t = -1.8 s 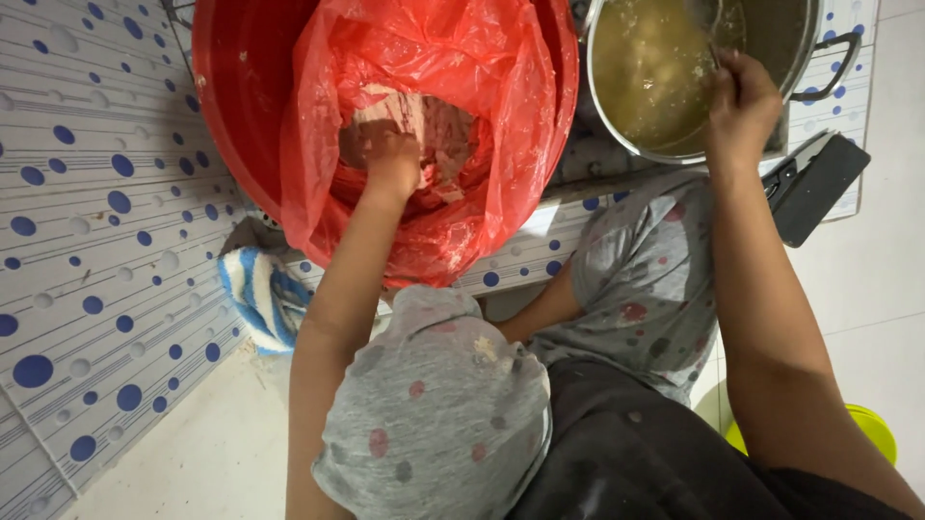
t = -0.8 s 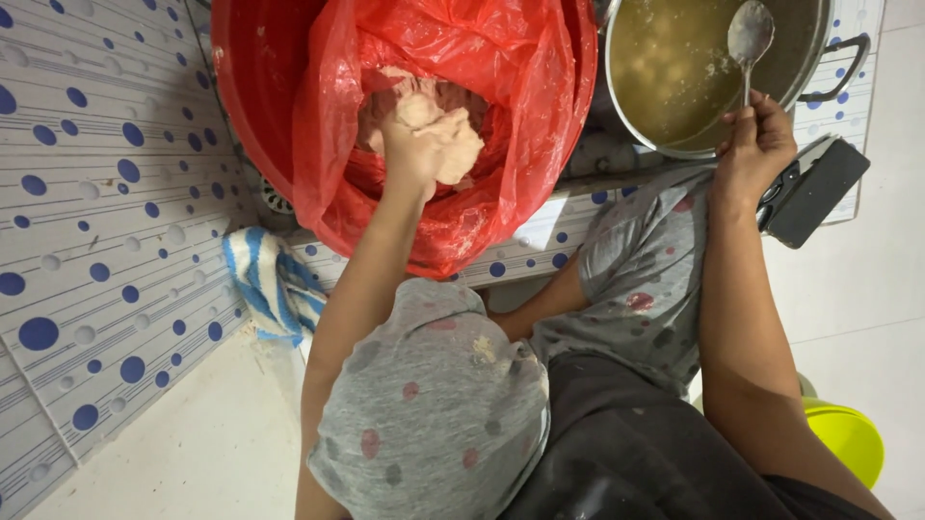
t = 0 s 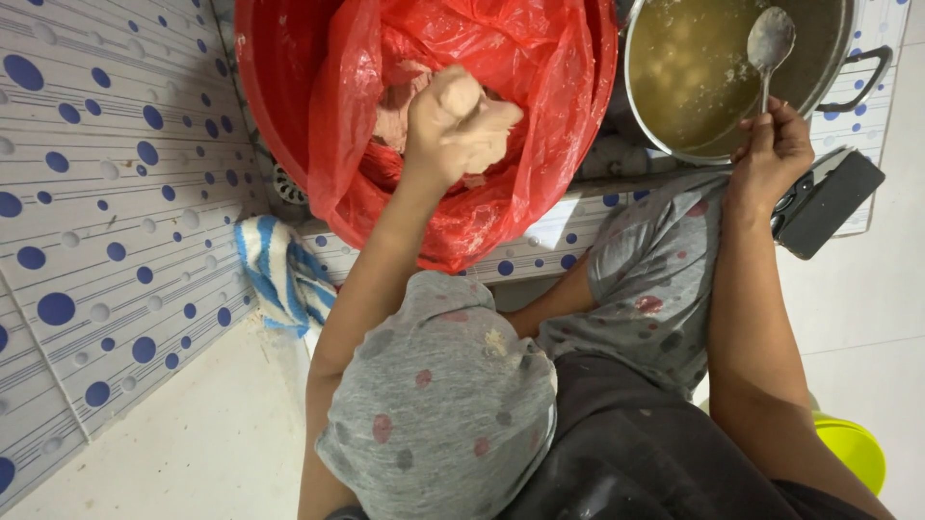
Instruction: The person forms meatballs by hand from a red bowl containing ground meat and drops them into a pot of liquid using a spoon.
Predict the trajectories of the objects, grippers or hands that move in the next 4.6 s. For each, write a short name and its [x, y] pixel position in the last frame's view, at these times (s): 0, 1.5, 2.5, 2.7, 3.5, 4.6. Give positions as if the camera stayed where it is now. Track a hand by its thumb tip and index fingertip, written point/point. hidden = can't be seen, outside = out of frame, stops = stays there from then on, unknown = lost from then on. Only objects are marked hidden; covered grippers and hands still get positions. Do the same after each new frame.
metal spoon: [766, 75] [765, 73] [560, 67] [538, 78] [700, 67] [787, 103]
handful of pink ground meat: [474, 118] [472, 99] [496, 97] [497, 97] [450, 138] [440, 117]
left hand: [485, 118]/[480, 116] [507, 87]/[507, 66] [536, 86]/[496, 101] [523, 86]/[516, 91] [465, 150]/[459, 95] [460, 96]/[439, 91]
right hand: [767, 112]/[762, 102] [766, 111]/[763, 102] [614, 102]/[609, 95] [590, 108]/[576, 109] [724, 89]/[708, 79] [782, 145]/[783, 137]

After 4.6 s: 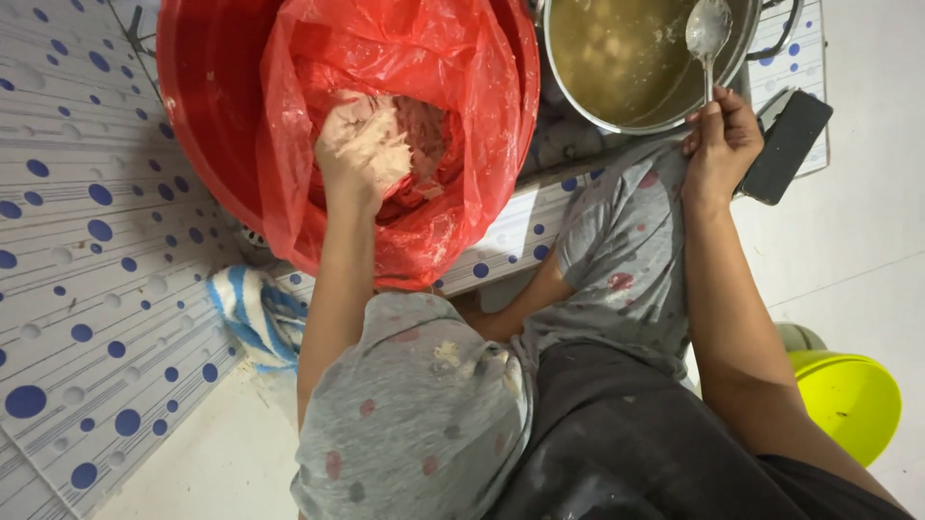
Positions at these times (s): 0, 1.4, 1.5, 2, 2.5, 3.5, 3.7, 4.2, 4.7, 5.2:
metal spoon: [708, 61] [702, 57] [702, 56] [708, 59] [524, 69] [525, 99] [614, 52] [550, 70] [462, 168] [510, 161]
handful of pink ground meat: [371, 140] [395, 143] [394, 143] [395, 141] [393, 134] [409, 136] [411, 135] [403, 148] [417, 137] [406, 146]
small pink meatball: hidden hidden hidden hidden hidden [494, 79] [589, 35] hidden hidden hidden
left hand: [386, 117]/[365, 116] [404, 151]/[401, 134] [423, 128]/[405, 133] [402, 146]/[411, 123] [441, 127]/[403, 86] [422, 127]/[405, 145] [425, 128]/[393, 146] [423, 107]/[368, 136] [444, 124]/[437, 120] [420, 139]/[408, 108]
right hand: [713, 102]/[713, 93] [714, 96]/[708, 88] [714, 97]/[710, 87] [714, 100]/[713, 91] [575, 106]/[564, 92] [565, 118]/[565, 119] [642, 70]/[629, 67] [595, 91]/[585, 86] [485, 174]/[495, 184] [529, 169]/[531, 167]

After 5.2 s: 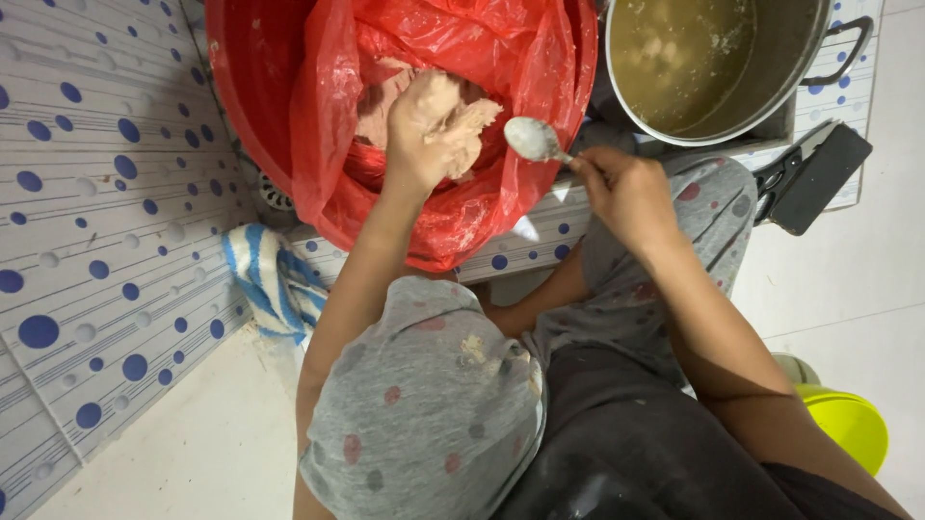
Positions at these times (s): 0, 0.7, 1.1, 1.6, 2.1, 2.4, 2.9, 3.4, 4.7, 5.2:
metal spoon: [556, 153] [553, 144] [552, 147] [557, 145] [582, 102] [527, 93] [495, 127] [663, 72] [533, 180] [540, 193]
handful of pink ground meat: [452, 123] [449, 129] [442, 123] [440, 118] [438, 124] [459, 132] [461, 141] [455, 122] [405, 134] [381, 144]
small pink meatball: hidden hidden hidden hidden hidden [442, 108] [459, 119] [638, 54] hidden hidden
left hand: [467, 118]/[462, 84] [480, 122]/[462, 105] [464, 128]/[464, 112] [470, 109]/[462, 67] [456, 94]/[458, 85] [489, 120]/[465, 93] [473, 145]/[457, 122] [473, 123]/[453, 137] [429, 122]/[415, 114] [368, 169]/[361, 150]
right hand: [574, 164]/[576, 162] [573, 156]/[571, 155] [573, 158]/[571, 157] [576, 158]/[574, 159] [610, 130]/[604, 122] [595, 123]/[572, 109] [530, 144]/[516, 149] [683, 89]/[681, 81] [560, 198]/[547, 184] [566, 209]/[554, 197]

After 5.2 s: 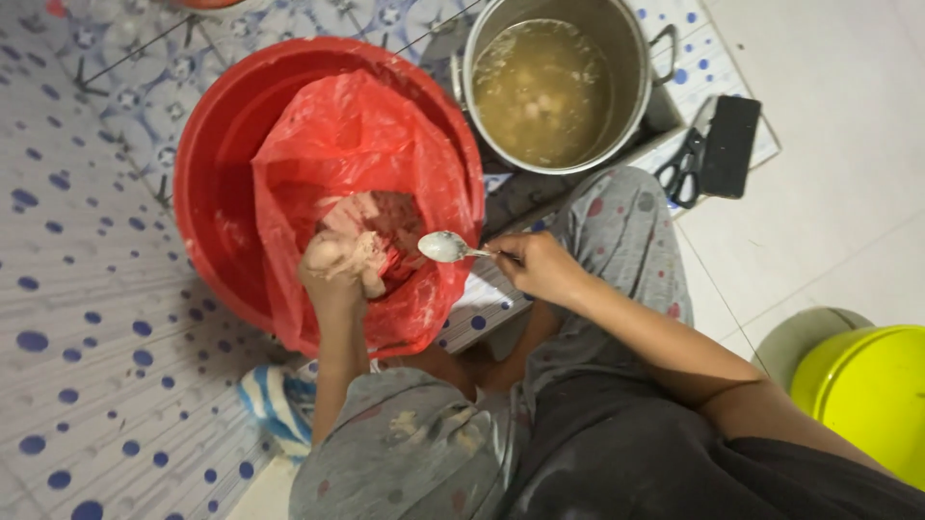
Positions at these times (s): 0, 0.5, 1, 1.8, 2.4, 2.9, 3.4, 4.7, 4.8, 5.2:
metal spoon: [468, 251] [467, 265] [469, 246] [426, 197] [382, 235] [533, 123] [481, 163] [466, 209] stops
handful of pink ground meat: [351, 257] [368, 252] [374, 244] [368, 240] [395, 238] [387, 227] [378, 241] [376, 239] [371, 245] [361, 243]
small pink meatball: hidden hidden hidden [352, 232] [369, 228] [503, 118] hidden hidden hidden hidden
left hand: [348, 281]/[336, 268] [330, 206]/[337, 221] [371, 221]/[378, 227] [389, 229]/[362, 202] [404, 226]/[388, 215] [400, 222]/[395, 229] [368, 207]/[361, 218] [371, 223]/[376, 227] [369, 224]/[374, 226] [374, 229]/[370, 222]
right hand: [495, 255]/[482, 250] [496, 266]/[482, 261] [495, 251]/[486, 245] [459, 209]/[448, 207] [418, 240]/[405, 242] [557, 138]/[551, 132] [519, 172]/[510, 174] [495, 218]/[485, 211] stops

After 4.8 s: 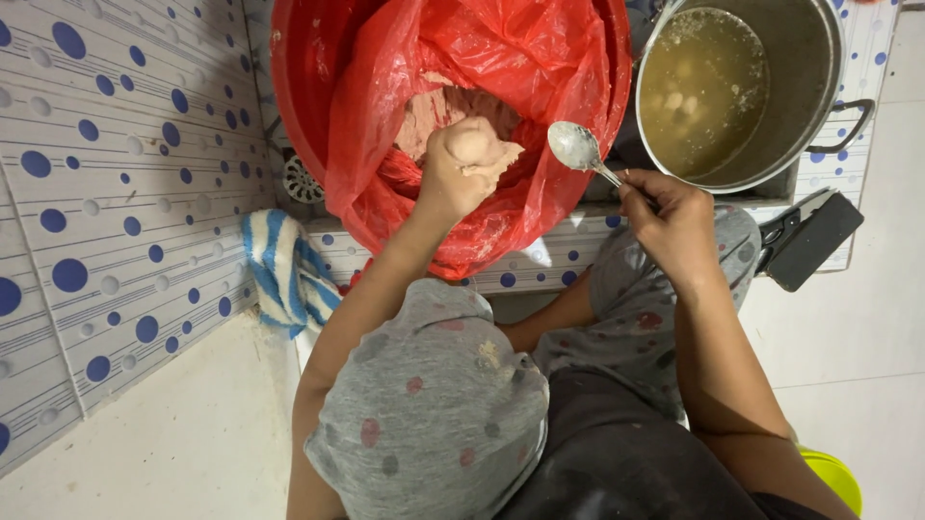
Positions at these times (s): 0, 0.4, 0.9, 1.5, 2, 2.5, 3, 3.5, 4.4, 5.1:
metal spoon: [597, 166] [596, 166] [601, 165] [606, 158] [579, 127] [533, 155] [689, 106] [567, 175] [588, 172] [607, 151]
handful of pink ground meat: [481, 147] [482, 139] [474, 139] [482, 134] [497, 142] [489, 156] [482, 145] [495, 135] [472, 139] [467, 124]
small pink meatball: hidden hidden hidden hidden [490, 130] [498, 139] [670, 94] hidden hidden hidden
left hand: [493, 124]/[496, 129] [506, 132]/[505, 122] [510, 137]/[500, 131] [497, 122]/[493, 130] [523, 149]/[516, 136] [505, 157]/[496, 149] [494, 144]/[471, 155] [506, 131]/[505, 122] [496, 133]/[481, 123] [454, 97]/[469, 111]
right hand: [621, 189]/[614, 178] [622, 189]/[613, 177] [629, 188]/[617, 177] [637, 185]/[626, 172] [634, 162]/[613, 152] [565, 174]/[550, 169] [706, 132]/[703, 118] [607, 192]/[592, 176] [613, 191]/[604, 177] [636, 173]/[628, 161]

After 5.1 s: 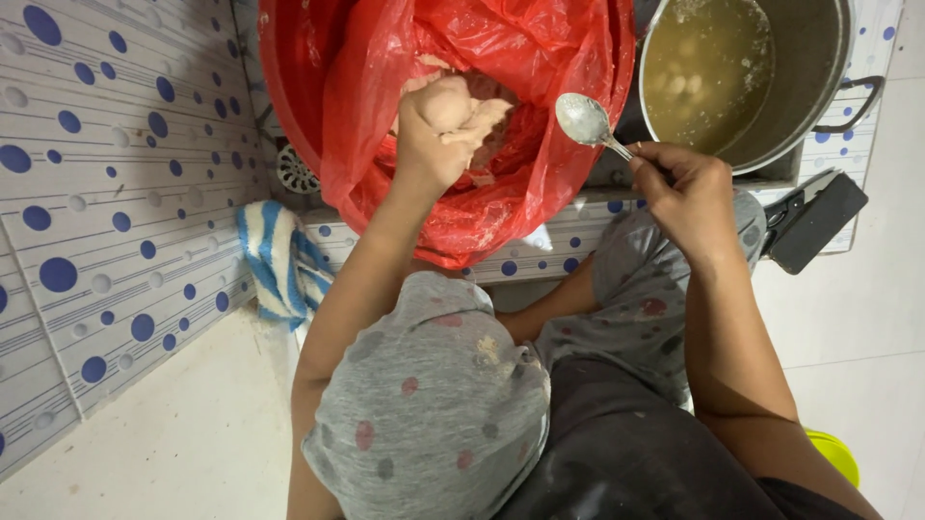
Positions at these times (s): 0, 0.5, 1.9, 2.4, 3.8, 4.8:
metal spoon: [607, 139] [610, 140] [544, 150] [704, 52] [697, 110] [725, 175]
handful of pink ground meat: [462, 114] [472, 117] [481, 145] [472, 142] [425, 123] [459, 133]
small pink meatball: hidden [460, 107] [512, 137] hidden hidden hidden
left hand: [449, 85]/[465, 100] [492, 118]/[488, 112] [495, 157]/[483, 138] [470, 148]/[463, 156] [423, 129]/[414, 97] [480, 155]/[470, 130]
right hand: [637, 161]/[628, 150] [640, 163]/[630, 151] [583, 165]/[572, 154] [714, 82]/[708, 67] [718, 132]/[708, 120] [741, 208]/[740, 194]

